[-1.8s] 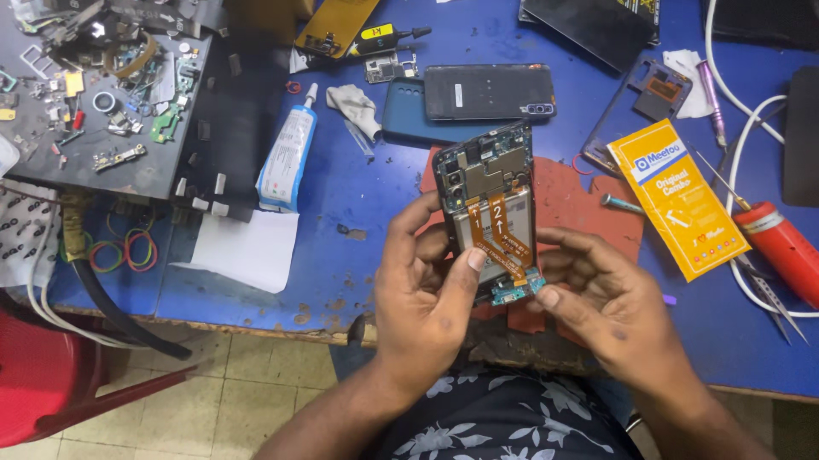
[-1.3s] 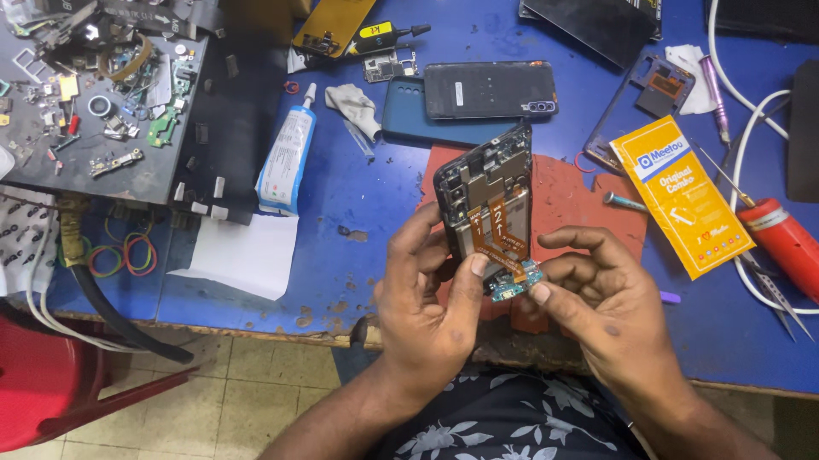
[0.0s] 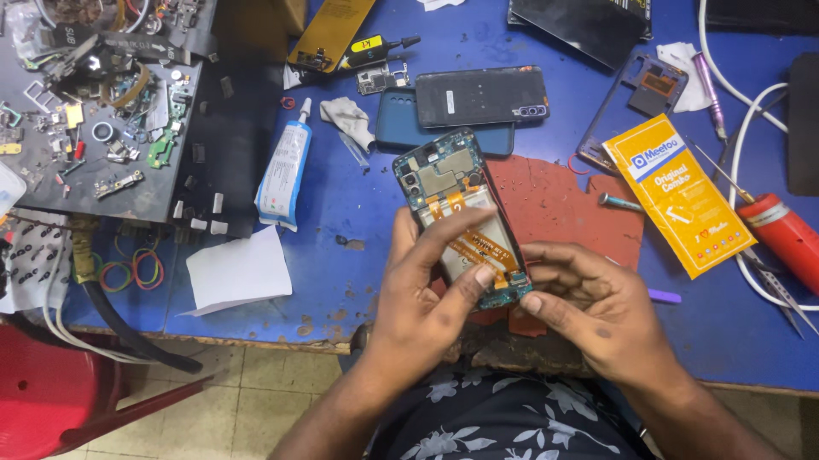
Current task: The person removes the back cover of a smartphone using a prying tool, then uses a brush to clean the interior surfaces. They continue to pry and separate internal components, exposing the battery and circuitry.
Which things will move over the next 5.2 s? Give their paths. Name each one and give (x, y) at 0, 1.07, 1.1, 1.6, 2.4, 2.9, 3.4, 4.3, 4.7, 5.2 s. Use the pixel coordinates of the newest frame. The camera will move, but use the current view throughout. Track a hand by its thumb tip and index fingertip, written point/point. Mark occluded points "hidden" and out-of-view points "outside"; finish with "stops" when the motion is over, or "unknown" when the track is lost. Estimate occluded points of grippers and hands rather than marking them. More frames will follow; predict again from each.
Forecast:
opened smartphone chassis with orange flex cables: (462, 218) (499, 231) (499, 231) (495, 235) (446, 249) (408, 256) (336, 291) (333, 299) (402, 276) (501, 275)
replacement screen with yellow backing: (331, 28) (331, 28) (331, 28) (331, 28) (331, 28) (331, 28) (331, 28) outside (604, 264) (652, 296)
left hand: (485, 265)/(464, 202) (490, 276)/(477, 228) (489, 277)/(475, 228) (482, 282)/(463, 236) (458, 270)/(382, 183) (429, 279)/(384, 197) (273, 264)/(327, 193) (270, 272)/(327, 201) (332, 244)/(378, 184) (480, 301)/(442, 192)
right hand: (533, 301)/(520, 251) (515, 298)/(504, 257) (516, 298)/(505, 258) (516, 301)/(517, 267) (498, 291)/(495, 238) (447, 349)/(445, 281) (393, 34)/(398, 17) outside (681, 241)/(591, 211) (618, 385)/(710, 230)

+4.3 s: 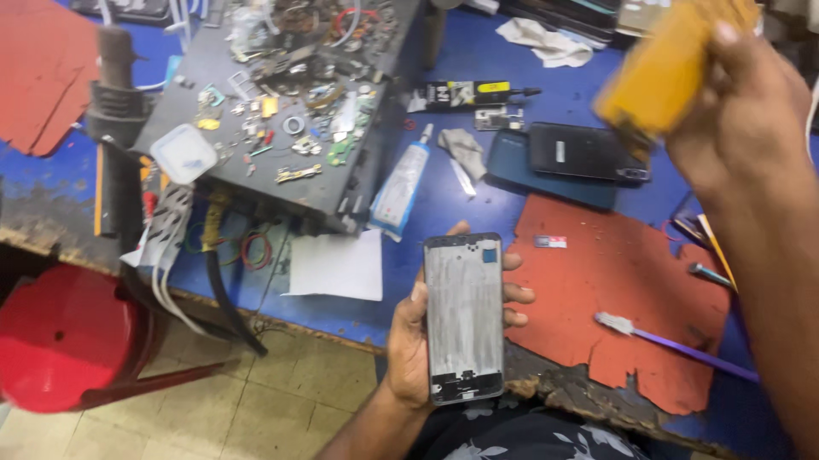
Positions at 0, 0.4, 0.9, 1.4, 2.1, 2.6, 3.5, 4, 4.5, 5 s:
opened smartphone chassis with orange flex cables: (463, 317) (526, 306) (656, 323) (693, 324) (684, 311) (670, 316) (627, 311) (645, 327) stops
replacement screen with yellow backing: (672, 66) (718, 330) (787, 369) (751, 328) (685, 313) (777, 313) (816, 330) outside (809, 382) (803, 368)
left hand: (415, 281)/(462, 224) (473, 265)/(509, 217) (652, 345)/(596, 237) (708, 358)/(646, 249) (701, 355)/(637, 248) (681, 345)/(622, 248) (612, 304)/(578, 221) (627, 314)/(605, 232) (632, 322)/(611, 233) (637, 333)/(616, 240)
right hand: (717, 38)/(693, 27) (804, 321)/(704, 277) (750, 450)/outside (720, 401)/(787, 264) (674, 396)/(728, 253) (744, 400)/outside (805, 364)/(817, 309) outside (774, 412)/(796, 356) (779, 395)/(792, 346)

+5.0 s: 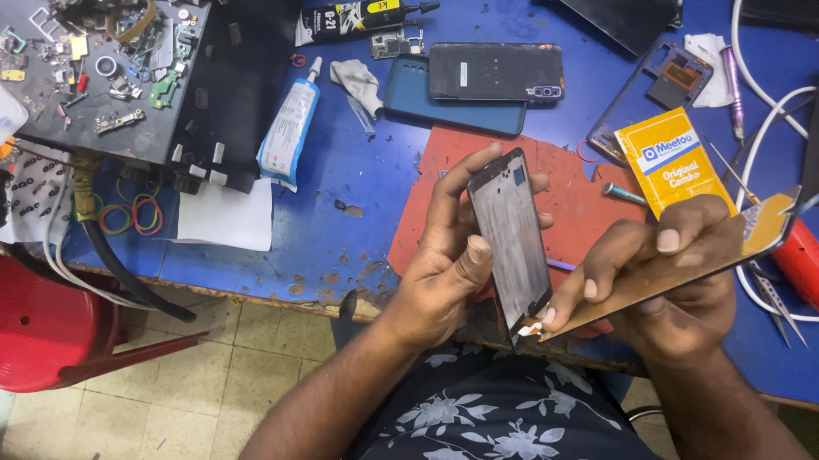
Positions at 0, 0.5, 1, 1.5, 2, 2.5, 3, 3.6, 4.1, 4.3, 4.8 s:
opened smartphone chassis with orange flex cables: (509, 243) (507, 243) (501, 247) (511, 246) (500, 248) hidden hidden hidden hidden (499, 212) (461, 226)
replacement screen with yellow backing: (672, 268) (599, 279) (526, 252) (521, 242) (506, 250) (505, 244) (502, 258) (502, 261) (504, 245) (493, 221) hidden
left hand: (478, 244)/(488, 151) (477, 252)/(485, 153) (500, 276)/(503, 172) (495, 256)/(499, 161) (499, 222)/(515, 180) (500, 212)/(509, 160) (505, 212)/(529, 172) (506, 211)/(531, 170) (505, 200)/(498, 138) (533, 232)/(465, 141) (453, 206)/(475, 159)
right hand: (646, 299)/(664, 247) (579, 288)/(596, 225) (536, 290)/(562, 204) (533, 281)/(549, 214) (543, 272)/(557, 228) (549, 285)/(535, 266) (547, 299)/(533, 282) (549, 297)/(534, 283) (559, 285)/(548, 263) (572, 260)/(578, 231) (605, 281)/(617, 274)

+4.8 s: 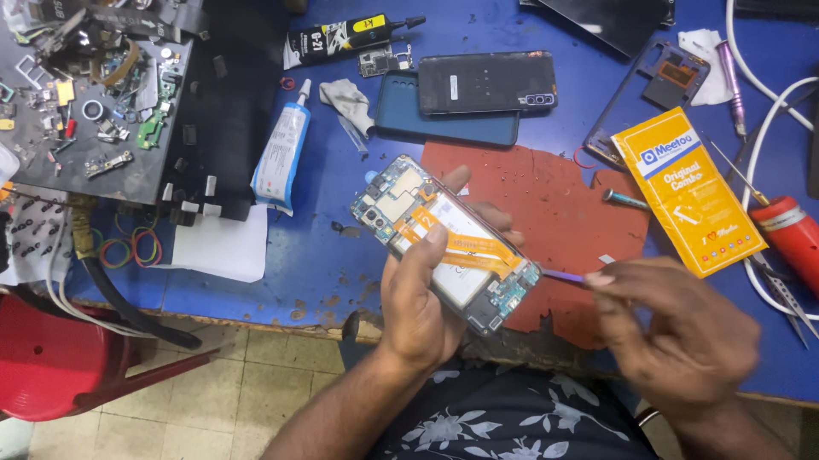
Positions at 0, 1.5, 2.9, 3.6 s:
opened smartphone chassis with orange flex cables: (447, 244) (458, 255) (466, 248) (463, 247)
left hand: (436, 226)/(459, 174) (464, 234)/(487, 192) (500, 281)/(504, 216) (494, 276)/(494, 207)
right hand: (595, 295)/(606, 289) (520, 330)/(524, 296) (528, 326)/(525, 292) (523, 315)/(518, 285)

